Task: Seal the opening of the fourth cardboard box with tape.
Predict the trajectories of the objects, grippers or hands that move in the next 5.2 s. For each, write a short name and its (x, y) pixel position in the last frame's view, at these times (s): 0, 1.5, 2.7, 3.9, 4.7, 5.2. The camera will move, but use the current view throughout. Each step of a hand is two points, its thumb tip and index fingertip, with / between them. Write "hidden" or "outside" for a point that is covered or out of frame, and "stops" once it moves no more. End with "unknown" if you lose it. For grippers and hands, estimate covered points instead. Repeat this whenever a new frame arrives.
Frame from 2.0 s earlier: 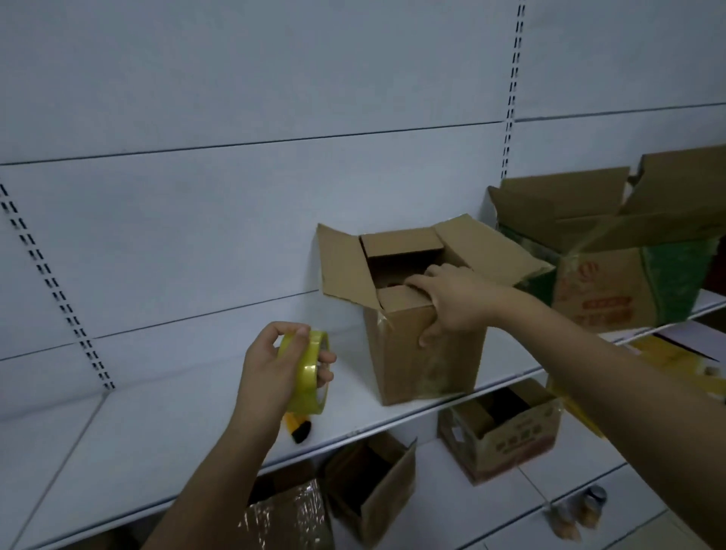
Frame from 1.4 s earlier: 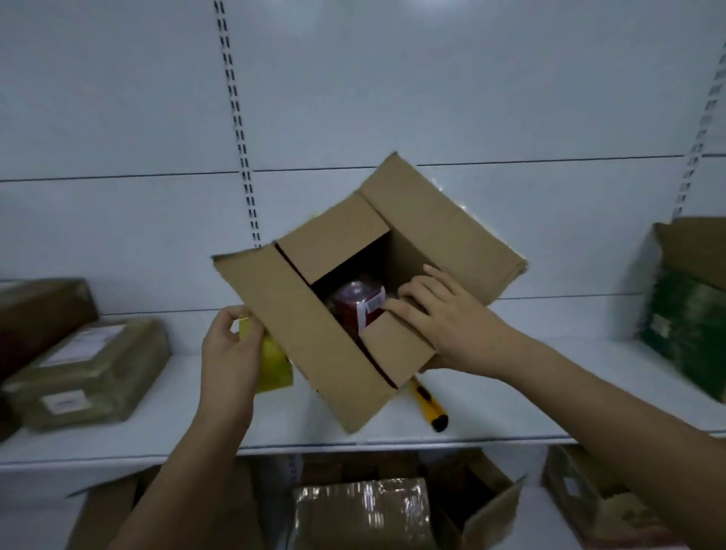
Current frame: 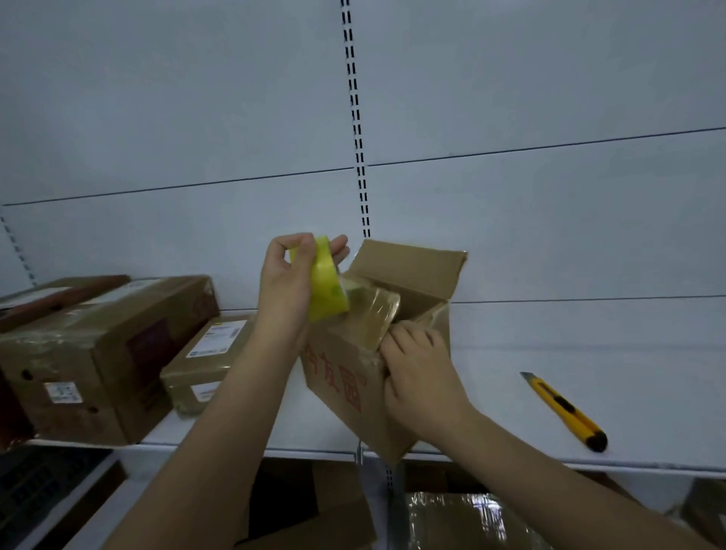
yellowish roll of clear tape: (322, 279) (324, 291) (385, 282) (336, 264) (306, 274) (388, 270)
brown cardboard box with red characters: (377, 352) (398, 340) (332, 321) stops
left hand: (314, 238)/(316, 244) (328, 248)/(327, 256) (416, 244)/(415, 256) (328, 244)/(334, 234) (295, 269)/(305, 256) (375, 263)/(375, 255)
right hand: (388, 370)/(375, 344) (406, 289)/(385, 289) (419, 257)/(424, 263) (465, 276)/(472, 278) (424, 317)/(439, 323) (519, 264)/(530, 261)

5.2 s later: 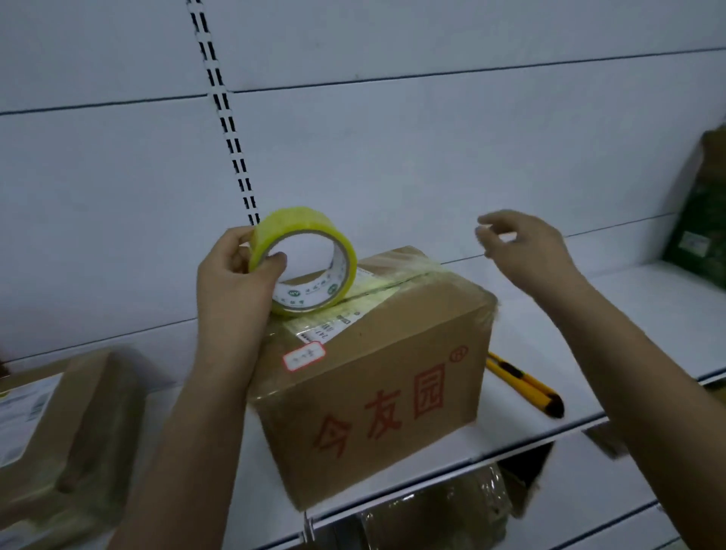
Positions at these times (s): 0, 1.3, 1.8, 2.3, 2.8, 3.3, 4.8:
yellowish roll of clear tape: (303, 262) (260, 442) (304, 459) (343, 484) (457, 469) (450, 478) (403, 441)
brown cardboard box with red characters: (374, 369) (365, 343) (369, 348) (453, 324) stops
yellow and black utility knife: (523, 384) (523, 384) (507, 377) (491, 370) (506, 249) (494, 338) (566, 358)
left hand: (280, 254)/(278, 241) (269, 416)/(266, 341) (326, 403)/(328, 394) (362, 413)/(369, 416) (466, 408)/(476, 416) (461, 402)/(467, 422) (438, 381)/(435, 394)
right hand: (469, 228)/(473, 222) (310, 330)/(325, 276) (310, 348)/(326, 310) (498, 393)/(514, 374) (459, 301)/(523, 252) (507, 356)/(528, 337) (564, 365)/(576, 368)

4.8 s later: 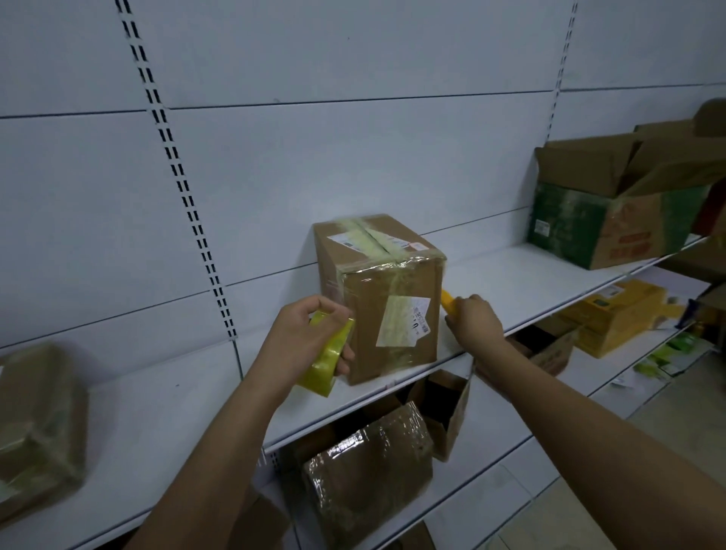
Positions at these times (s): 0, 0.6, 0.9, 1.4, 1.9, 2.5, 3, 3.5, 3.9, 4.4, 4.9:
yellowish roll of clear tape: (327, 354) (346, 322) (294, 319) (277, 294) (318, 305) (321, 307) (320, 312) (347, 315) (404, 326) (390, 325) (374, 337)
brown cardboard box with red characters: (380, 295) (380, 295) (380, 295) (380, 295) (380, 295) (375, 287) (372, 273) stops
yellow and black utility knife: (449, 304) (454, 333) (454, 333) (454, 333) (454, 333) (454, 333) (454, 333) (495, 258) (426, 230) (427, 241) (464, 330)
left hand: (348, 309)/(347, 319) (376, 289)/(379, 290) (351, 306)/(341, 253) (323, 285)/(326, 252) (349, 292)/(343, 239) (352, 288)/(351, 243) (354, 290)/(352, 245) (378, 291)/(363, 237) (433, 310)/(418, 285) (418, 306)/(414, 303) (406, 320)/(399, 323)
right hand: (450, 312)/(460, 314) (353, 273)/(359, 272) (469, 224)/(473, 229) (460, 249)/(459, 256) (486, 233)/(492, 218) (352, 271)/(348, 259) (491, 323)/(491, 309) (495, 269)/(500, 275) (415, 256)/(436, 238) (434, 263)/(455, 245) (472, 352)/(478, 350)

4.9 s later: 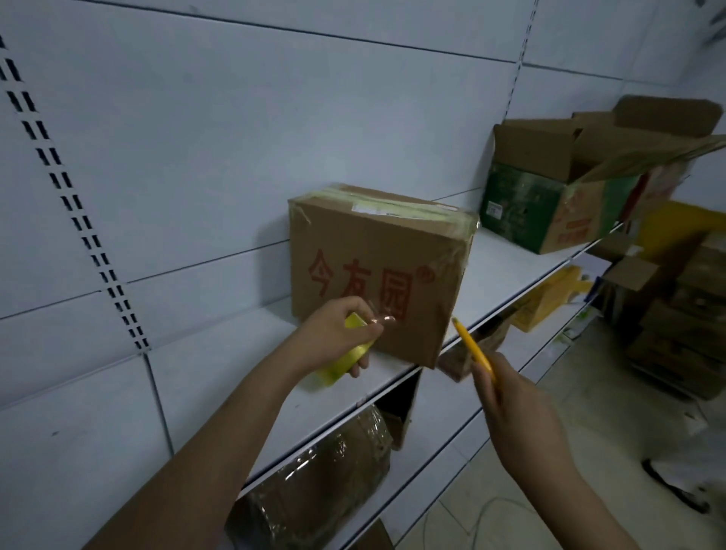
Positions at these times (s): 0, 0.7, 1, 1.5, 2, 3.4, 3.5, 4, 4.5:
yellowish roll of clear tape: (344, 348) (361, 336) (371, 322) (272, 310) (292, 339) (151, 353) (119, 353) (77, 366) (248, 393)
brown cardboard box with red characters: (380, 272) (392, 267) (388, 268) (367, 284) (346, 295) (258, 330) (254, 336) (261, 344) (261, 344)
yellow and black utility knife: (474, 349) (506, 219) (504, 217) (482, 212) (454, 238) (374, 255) (371, 262) (325, 250) (384, 227)
left hand: (383, 325)/(373, 329) (393, 308)/(383, 313) (400, 294)/(390, 300) (295, 252)/(288, 267) (294, 277)/(294, 291) (138, 288)/(141, 302) (120, 283)/(118, 299) (151, 276)/(120, 299) (357, 327)/(313, 271)
right hand: (471, 368)/(467, 358) (464, 239)/(482, 226) (456, 246)/(469, 239) (445, 228)/(450, 226) (409, 248)/(417, 251) (336, 257)/(354, 263) (323, 268)/(354, 273) (261, 235)/(253, 213) (321, 263)/(342, 286)

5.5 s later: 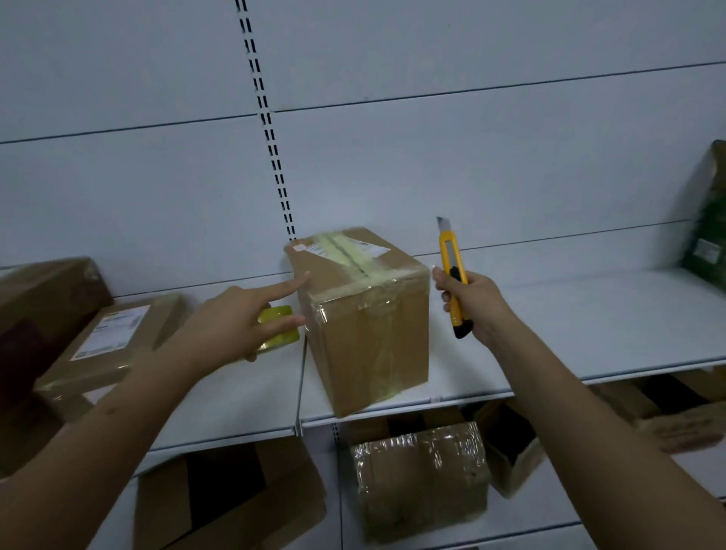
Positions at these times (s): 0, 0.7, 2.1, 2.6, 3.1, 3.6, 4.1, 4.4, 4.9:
yellowish roll of clear tape: (272, 329) (294, 334) (392, 336) (403, 359) (380, 363) (377, 371) (288, 357) (266, 365) (253, 357)
brown cardboard box with red characters: (361, 318) (358, 317) (368, 310) (372, 310) (372, 310) (385, 303) (342, 328) (347, 329) (319, 336)
yellow and black utility knife: (453, 278) (441, 242) (467, 293) (457, 263) (504, 375) (504, 249) (411, 295) (436, 266) (407, 291)
left hand: (308, 315)/(316, 273) (325, 315)/(330, 274) (414, 305)/(405, 261) (427, 324)/(418, 316) (411, 334)/(405, 344) (402, 340)/(398, 348) (299, 311)/(301, 323) (259, 316)/(270, 330) (228, 321)/(242, 329)
right hand: (431, 270)/(433, 283) (418, 242)/(421, 268) (453, 286)/(449, 317) (434, 270)/(459, 270) (493, 378)/(520, 386) (457, 269)/(486, 275) (382, 290)/(384, 304) (409, 271)/(412, 268) (378, 293)/(382, 273)

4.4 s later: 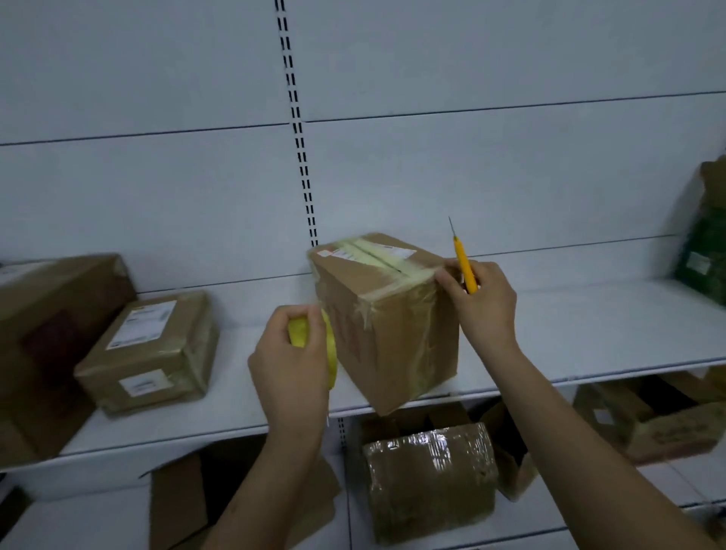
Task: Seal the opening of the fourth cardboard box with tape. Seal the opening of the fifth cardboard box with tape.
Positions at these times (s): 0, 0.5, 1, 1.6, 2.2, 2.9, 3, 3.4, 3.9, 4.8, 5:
yellowish roll of clear tape: (314, 348) (300, 341) (255, 334) (169, 349) (148, 235) (637, 324) (657, 311) (680, 285) (604, 256) (610, 240) (596, 240)
brown cardboard box with red characters: (386, 318) (362, 323) (325, 323) (241, 331) (205, 323) hidden hidden hidden hidden hidden hidden
yellow and black utility knife: (464, 264) (437, 286) (409, 294) (317, 283) (378, 262) outside outside outside outside outside outside
green and brown printed cardboard box: (706, 240) (706, 240) (706, 240) (706, 240) (706, 240) (706, 240) (706, 240) outside outside (691, 269) (662, 282)
left hand: (309, 302)/(317, 317) (278, 307)/(290, 315) (237, 299)/(248, 306) (144, 317)/(157, 321) (142, 180)/(151, 196) (671, 290)/(664, 300) (691, 278)/(683, 289) (701, 258)/(695, 268) (611, 220)/(614, 228) (641, 238)/(627, 249) (627, 230)/(616, 242)
right hand: (438, 268)/(440, 266) (411, 287)/(413, 269) (377, 302)/(377, 287) (294, 296)/(289, 287) (358, 251)/(355, 247) outside outside outside outside outside (723, 196)/(688, 232)

